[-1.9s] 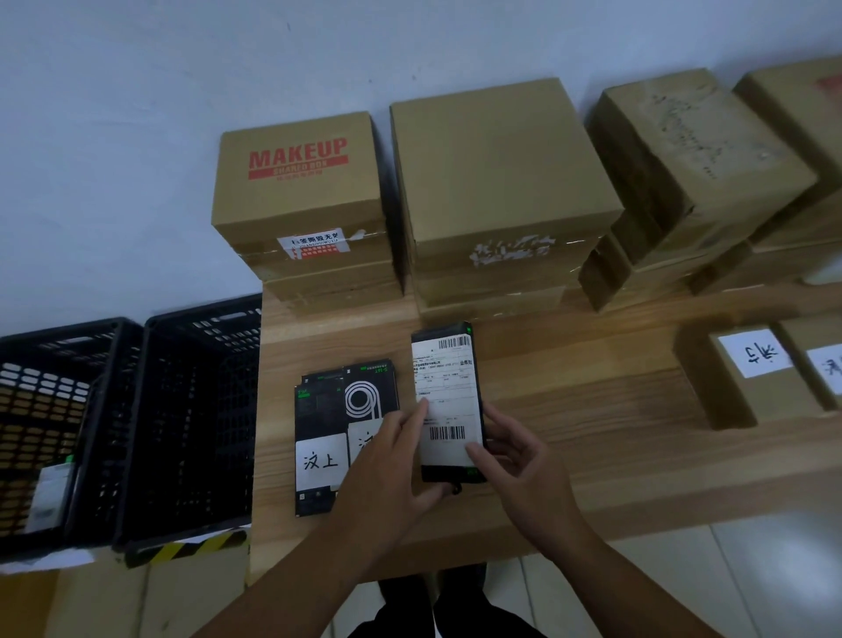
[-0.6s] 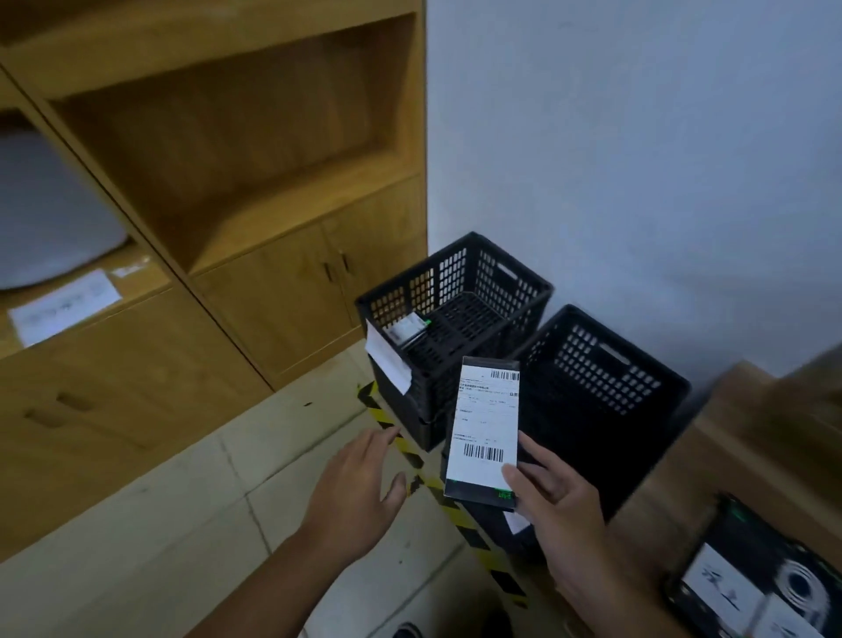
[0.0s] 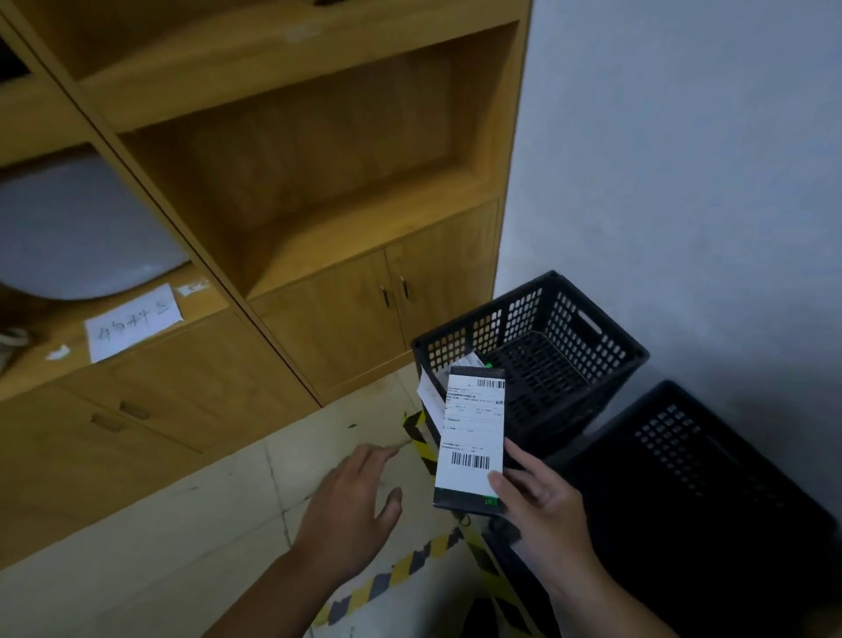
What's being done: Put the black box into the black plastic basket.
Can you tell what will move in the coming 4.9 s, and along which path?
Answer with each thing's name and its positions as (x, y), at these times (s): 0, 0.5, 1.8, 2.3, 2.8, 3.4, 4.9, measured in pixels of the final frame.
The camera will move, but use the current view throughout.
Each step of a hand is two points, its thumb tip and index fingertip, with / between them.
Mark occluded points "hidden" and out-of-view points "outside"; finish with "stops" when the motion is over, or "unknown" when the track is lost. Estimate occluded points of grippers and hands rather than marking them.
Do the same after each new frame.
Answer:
black box with white shipping label: (471, 438) (425, 356) (471, 371) (460, 379) (464, 362) hidden hidden
left hand: (399, 483)/(397, 441) (356, 359)/(360, 332) (427, 310)/(437, 304) (414, 319)/(423, 313) (416, 309)/(425, 304) (480, 300)/(503, 297) outside
right hand: (487, 481)/(500, 444) (426, 375)/(439, 352) (460, 374)/(482, 377) (445, 378)/(455, 385) (456, 362)/(470, 376) (498, 310)/(538, 306) outside

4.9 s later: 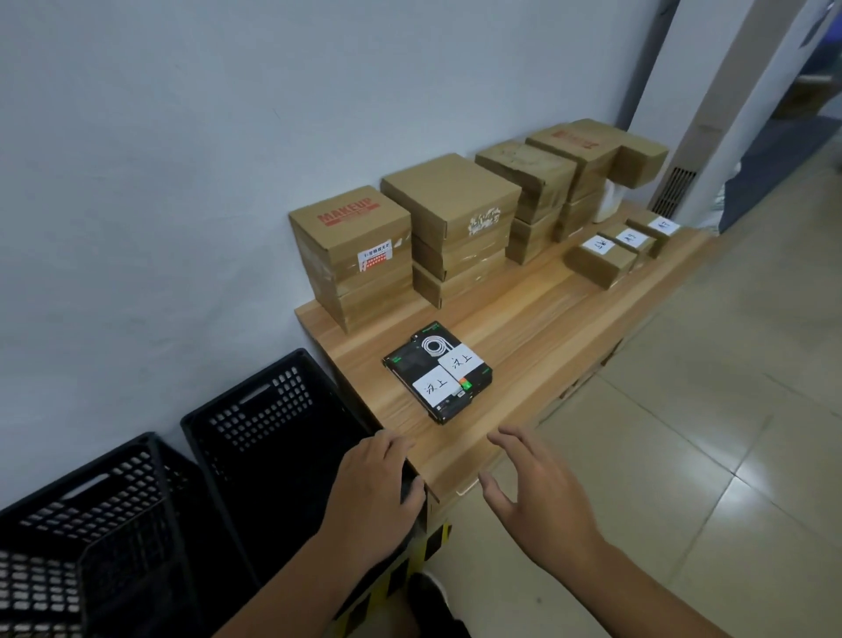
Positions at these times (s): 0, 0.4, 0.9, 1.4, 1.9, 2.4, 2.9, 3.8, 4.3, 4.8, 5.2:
black cable box with white labels: (453, 355) (453, 355) (451, 349) (453, 355) (463, 340) (449, 319) (432, 338) outside outside outside outside
left hand: (425, 472)/(419, 436) (441, 391)/(435, 368) (443, 365)/(430, 352) (453, 358)/(435, 350) (457, 345)/(436, 341) (438, 322)/(426, 324) (418, 372)/(412, 374) outside outside outside outside
right hand: (483, 484)/(492, 447) (480, 393)/(490, 372) (472, 353)/(483, 351) (464, 363)/(464, 358) (472, 350)/(476, 341) (473, 329)/(462, 314) (460, 342)/(443, 334) outside outside outside outside

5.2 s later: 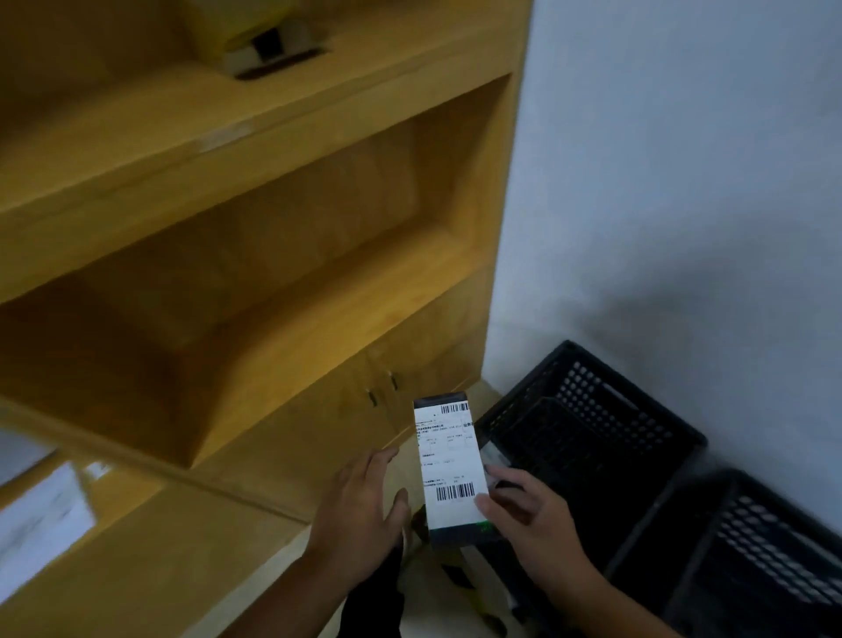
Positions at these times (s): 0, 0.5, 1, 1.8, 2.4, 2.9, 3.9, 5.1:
black cable box with white labels: (451, 467) (480, 439) (497, 467) (481, 470) stops
left hand: (406, 489)/(398, 448) (430, 402)/(441, 378) (445, 436)/(456, 418) (434, 428)/(439, 419) (517, 435)/(535, 419) outside/(705, 625) unknown
right hand: (481, 506)/(485, 478) (483, 477)/(499, 460) (493, 492)/(506, 488) (474, 491)/(482, 500) (561, 487)/(598, 471) outside unknown

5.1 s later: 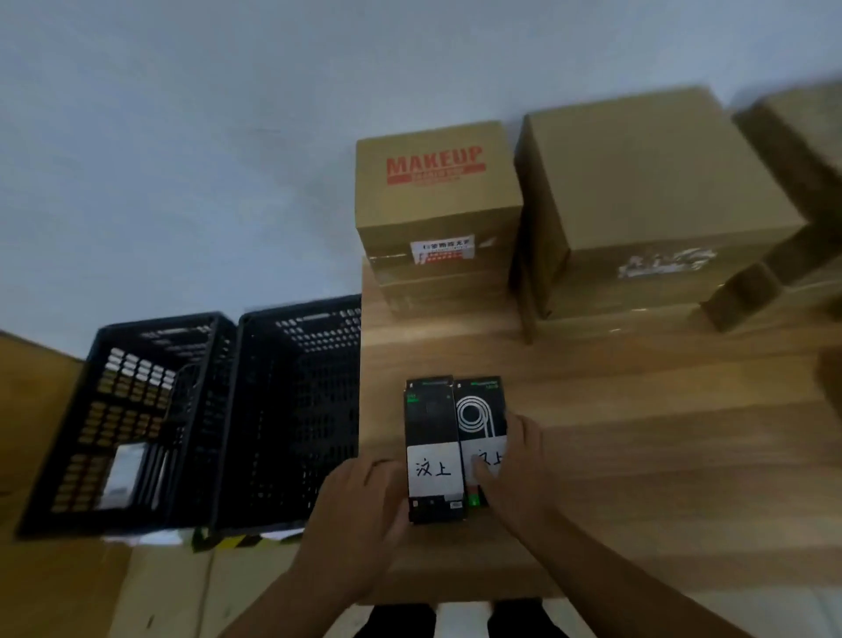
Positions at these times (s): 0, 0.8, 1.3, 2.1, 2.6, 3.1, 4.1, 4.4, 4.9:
black cable box with white labels: (483, 438) (517, 438) (521, 431) (588, 435) (542, 438) (266, 594) outside outside outside
left hand: (406, 498)/(407, 466) (459, 475)/(453, 443) (505, 457)/(497, 439) (583, 434)/(595, 444) (487, 457)/(486, 435) outside outside outside outside
right hand: (472, 456)/(506, 413) (492, 472)/(547, 411) (501, 484)/(548, 410) (602, 470)/(598, 428) (566, 471)/(562, 437) (317, 602)/(312, 558) outside outside outside

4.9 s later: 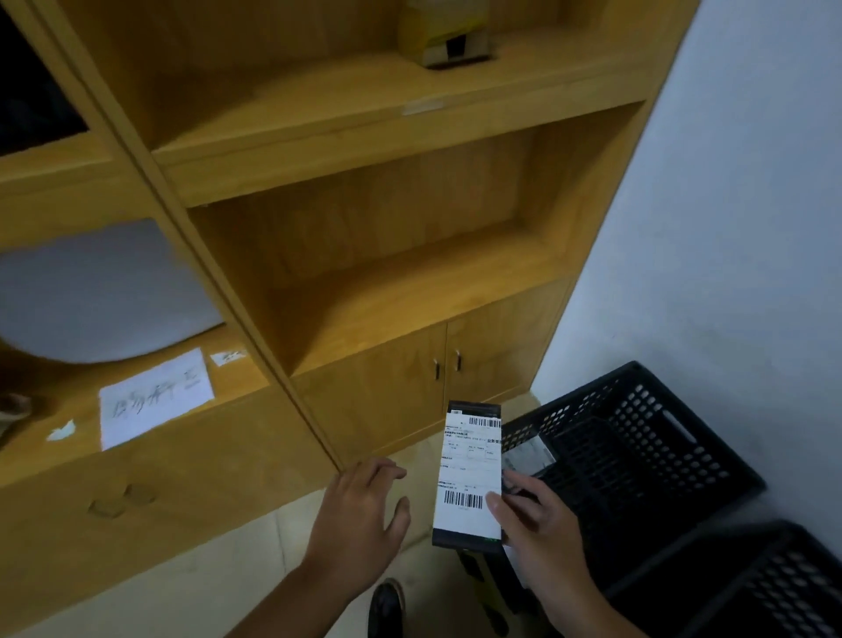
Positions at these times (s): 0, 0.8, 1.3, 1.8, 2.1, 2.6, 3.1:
black cable box with white labels: (470, 475) (561, 417) (582, 431) (529, 449) (527, 451) (529, 449) (571, 402)
left hand: (404, 506)/(403, 479) (496, 396)/(502, 388) (521, 393)/(528, 388) (497, 404)/(506, 399) (489, 405)/(497, 401) (484, 416)/(493, 412) (548, 402)/(558, 395)
right hand: (487, 500)/(500, 475) (562, 453)/(578, 447) (570, 466)/(586, 466) (521, 475)/(530, 478) (513, 472)/(521, 481) (514, 470)/(523, 481) (579, 453)/(611, 453)

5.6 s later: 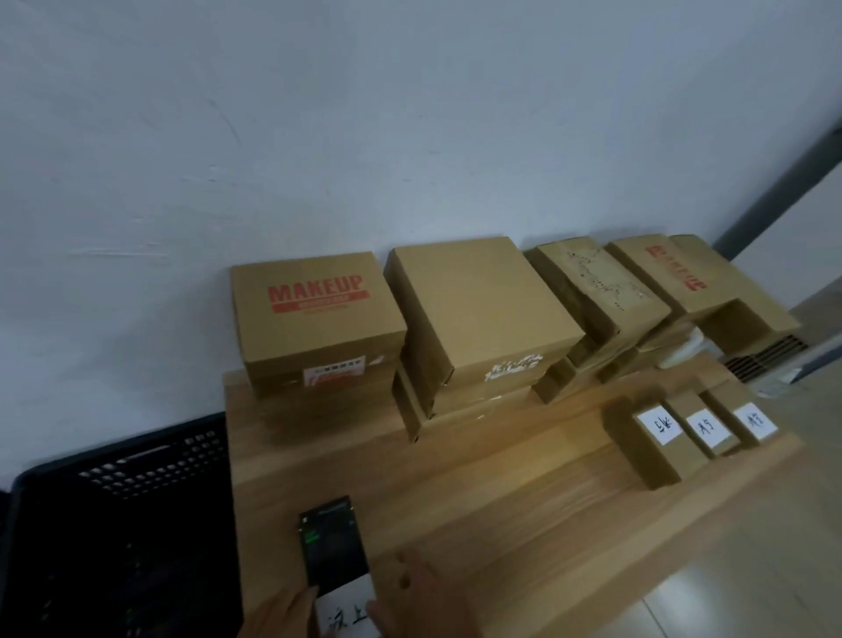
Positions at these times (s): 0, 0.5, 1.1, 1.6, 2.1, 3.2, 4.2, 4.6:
black and green box with white labels: (338, 572) (349, 575) (364, 579) (384, 585) (400, 551) outside hidden hidden

